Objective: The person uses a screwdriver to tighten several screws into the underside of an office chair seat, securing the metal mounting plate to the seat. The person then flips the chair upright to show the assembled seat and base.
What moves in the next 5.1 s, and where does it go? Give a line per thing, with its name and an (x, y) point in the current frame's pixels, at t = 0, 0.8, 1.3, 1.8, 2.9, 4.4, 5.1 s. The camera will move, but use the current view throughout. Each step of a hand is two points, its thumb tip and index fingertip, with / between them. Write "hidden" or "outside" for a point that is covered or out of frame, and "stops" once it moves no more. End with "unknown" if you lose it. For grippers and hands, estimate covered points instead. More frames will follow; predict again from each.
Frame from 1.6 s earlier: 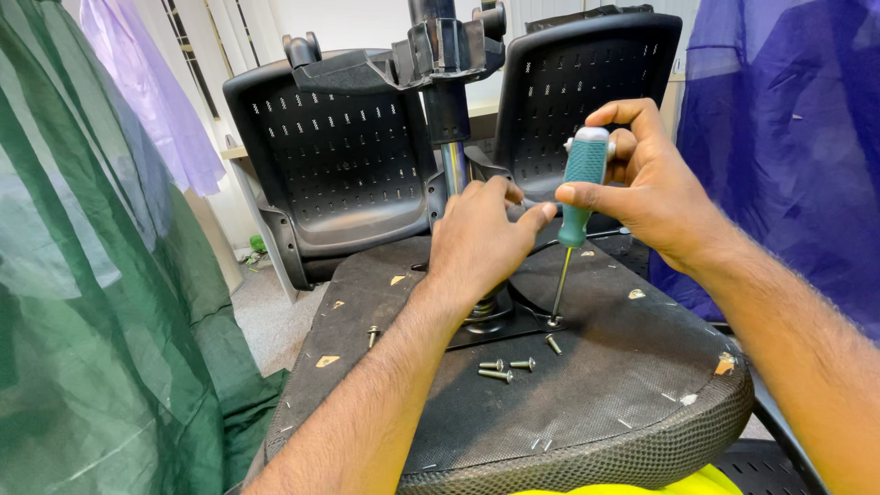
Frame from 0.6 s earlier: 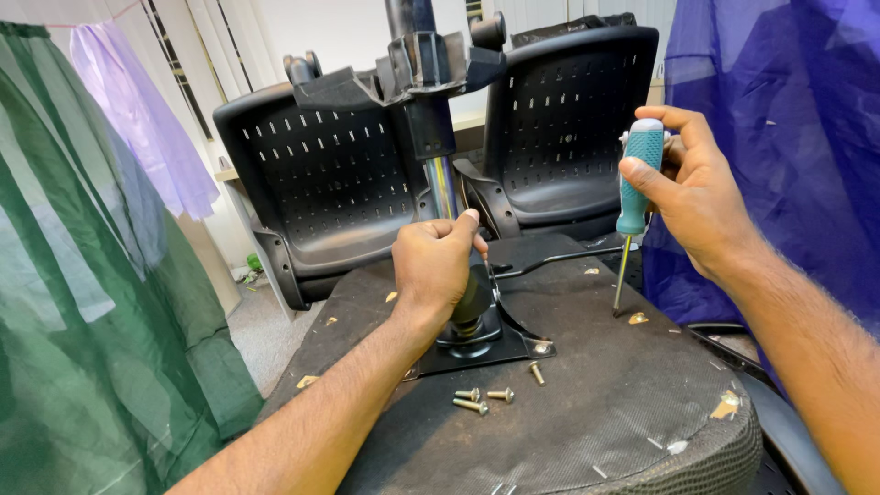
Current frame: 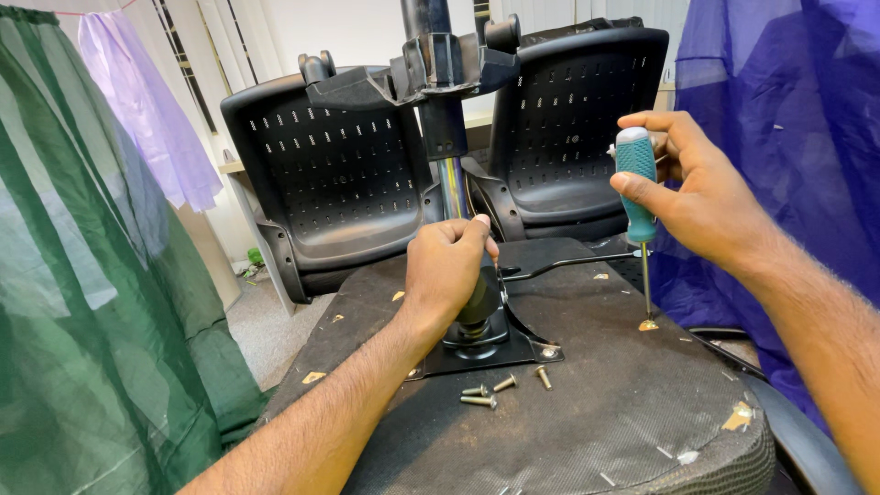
teal-handled screwdriver: (639, 216) (660, 211) (653, 217) (643, 216) (661, 223) (654, 226) (652, 223)
left hand: (484, 220)/(492, 258) (653, 176)/(613, 177) (653, 158)/(638, 165) (664, 132)/(673, 133) (708, 152)/(641, 141) (667, 156)/(663, 112) (675, 144)/(680, 118)
right hand: (617, 184)/(624, 125) (642, 176)/(660, 116) (635, 185)/(652, 122) (625, 187)/(636, 131) (667, 196)/(659, 115) (666, 182)/(653, 131) (658, 181)/(662, 120)

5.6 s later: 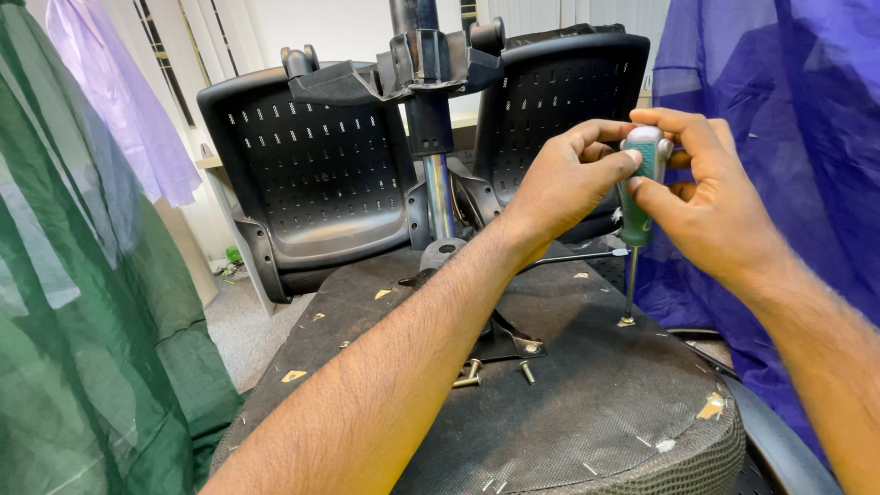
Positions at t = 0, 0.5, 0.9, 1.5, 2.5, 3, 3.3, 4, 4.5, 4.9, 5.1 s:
teal-handled screwdriver: (637, 217) (627, 218) (621, 219) (624, 219) (620, 216) (625, 212) (621, 215) (621, 222) (618, 216) (629, 208) (630, 208)
left hand: (633, 159)/(634, 134) (635, 148)/(643, 129) (642, 144)/(611, 140) (638, 142)/(642, 146) (637, 142)/(607, 146) (625, 146)/(623, 130) (640, 151)/(602, 143) (664, 162)/(624, 142) (651, 152)/(624, 116) (624, 153)/(644, 99) (633, 149)/(638, 108)
right hand: (636, 184)/(639, 123) (645, 172)/(645, 125) (608, 199)/(634, 123) (638, 172)/(622, 124) (611, 199)/(627, 123) (645, 168)/(633, 118) (611, 199)/(629, 120) (612, 195)/(629, 122) (605, 201)/(640, 124) (647, 169)/(658, 118) (626, 174)/(642, 114)

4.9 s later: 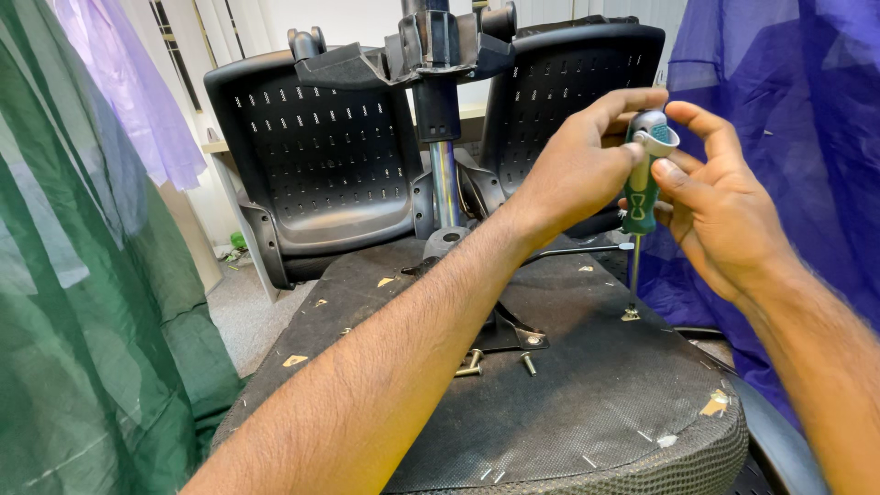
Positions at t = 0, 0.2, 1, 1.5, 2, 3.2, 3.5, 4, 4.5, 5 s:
left hand: (639, 150)/(660, 96) (647, 146)/(654, 105) (679, 159)/(637, 125) (660, 142)/(642, 111) (661, 140)/(672, 99) (674, 145)/(653, 108) (668, 133)/(676, 90) (665, 129)/(653, 97) (677, 145)/(640, 118) (667, 151)/(634, 133)
right hand: (661, 167)/(674, 116) (639, 171)/(658, 110) (625, 196)/(662, 109) (625, 190)/(653, 122) (653, 164)/(634, 131) (642, 178)/(660, 134) (655, 173)/(662, 138) (647, 179)/(657, 140) (640, 185)/(655, 135) (633, 185)/(653, 133)

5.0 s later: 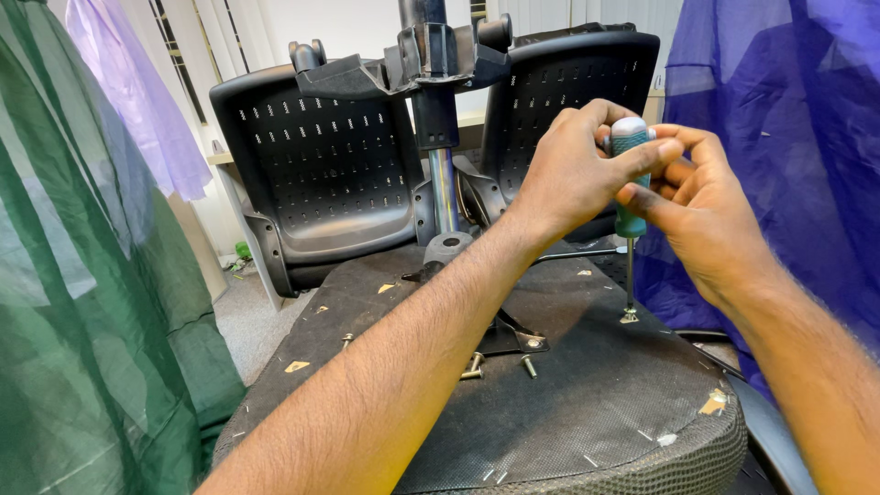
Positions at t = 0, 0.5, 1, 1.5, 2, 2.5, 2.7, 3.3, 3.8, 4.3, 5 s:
left hand: (664, 150)/(631, 132) (665, 150)/(634, 110) (656, 156)/(630, 128) (657, 158)/(634, 115) (642, 162)/(630, 117) (644, 159)/(626, 116) (650, 158)/(630, 110) (649, 139)/(637, 89) (653, 148)/(618, 88) (644, 152)/(606, 94) (630, 152)/(655, 99)
right hand: (630, 184)/(650, 132) (628, 181)/(653, 132) (630, 180)/(651, 139) (630, 189)/(640, 148) (623, 199)/(639, 146) (618, 201)/(621, 170) (614, 193)/(618, 162) (629, 184)/(616, 160) (619, 195)/(620, 156) (618, 193)/(629, 158) (633, 186)/(615, 159)

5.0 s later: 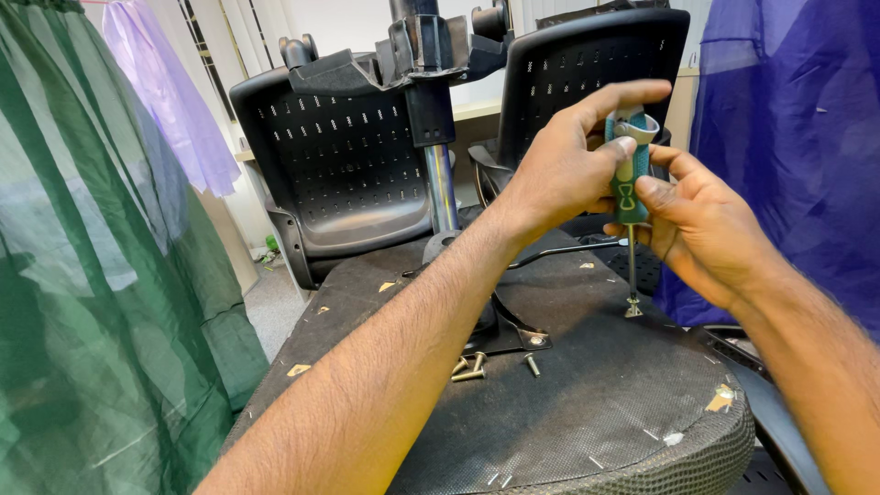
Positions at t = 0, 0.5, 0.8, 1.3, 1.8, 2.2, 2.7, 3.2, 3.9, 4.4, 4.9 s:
teal-handled screwdriver: (631, 197) (628, 195) (628, 198) (634, 188) (651, 158) (651, 196) (721, 224) (755, 238) (757, 248) (749, 253) (732, 245)
silver screw: (633, 304) (630, 305) (632, 305) (632, 305) (589, 336) (538, 372) hidden hidden hidden (526, 355) (526, 355)
left hand: (638, 141)/(665, 83) (644, 149)/(647, 59) (665, 154)/(613, 97) (638, 318)/(622, 298) (609, 301)/(600, 307) (524, 377)/(528, 360) (609, 308)/(594, 296) (753, 304)/(708, 290) (752, 314)/(720, 301) (771, 216)/(740, 135) (802, 225)/(707, 161)
right hand: (642, 176)/(625, 148) (650, 171)/(628, 152) (636, 184)/(638, 152) (654, 175)/(641, 153) (664, 155)/(680, 111) (659, 193)/(689, 104) (709, 187)/(726, 91) (748, 198)/(767, 89) (753, 194)/(781, 106) (771, 177)/(759, 112) (757, 135)/(732, 109)

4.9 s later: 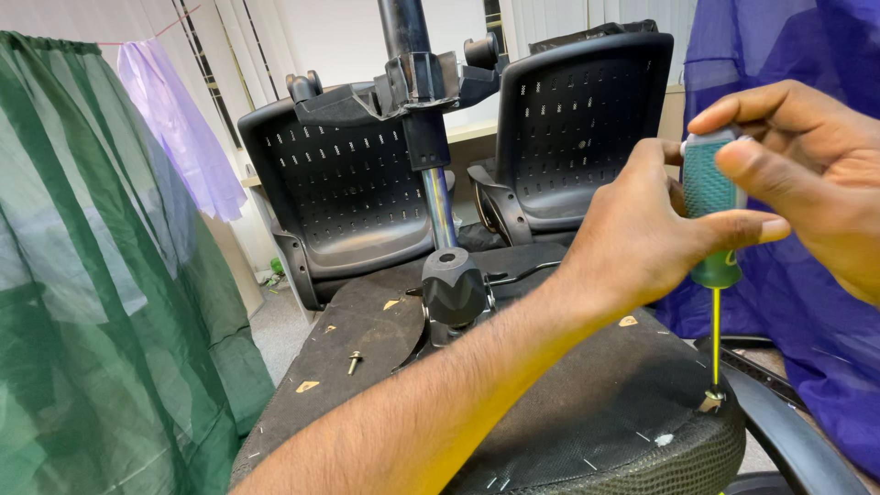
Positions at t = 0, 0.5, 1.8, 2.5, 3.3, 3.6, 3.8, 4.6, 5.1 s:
teal-handled screwdriver: (715, 252) (722, 255) (721, 252) (728, 250) (729, 248) (722, 249) (713, 251) (733, 250) (725, 249)
left hand: (776, 231)/(688, 174) (769, 246)/(757, 212) (776, 244)/(724, 202) (785, 245)/(745, 193) (756, 244)/(709, 184) (776, 230)/(738, 160) (757, 237)/(703, 167) (757, 232)/(707, 151) (758, 226)/(716, 164)
right hand: (729, 149)/(706, 125) (765, 148)/(731, 124) (787, 123)/(741, 115) (742, 152)/(742, 113) (749, 154)/(752, 104) (771, 127)/(749, 107) (722, 186)/(746, 113) (774, 145)/(758, 106) (784, 135)/(750, 114)

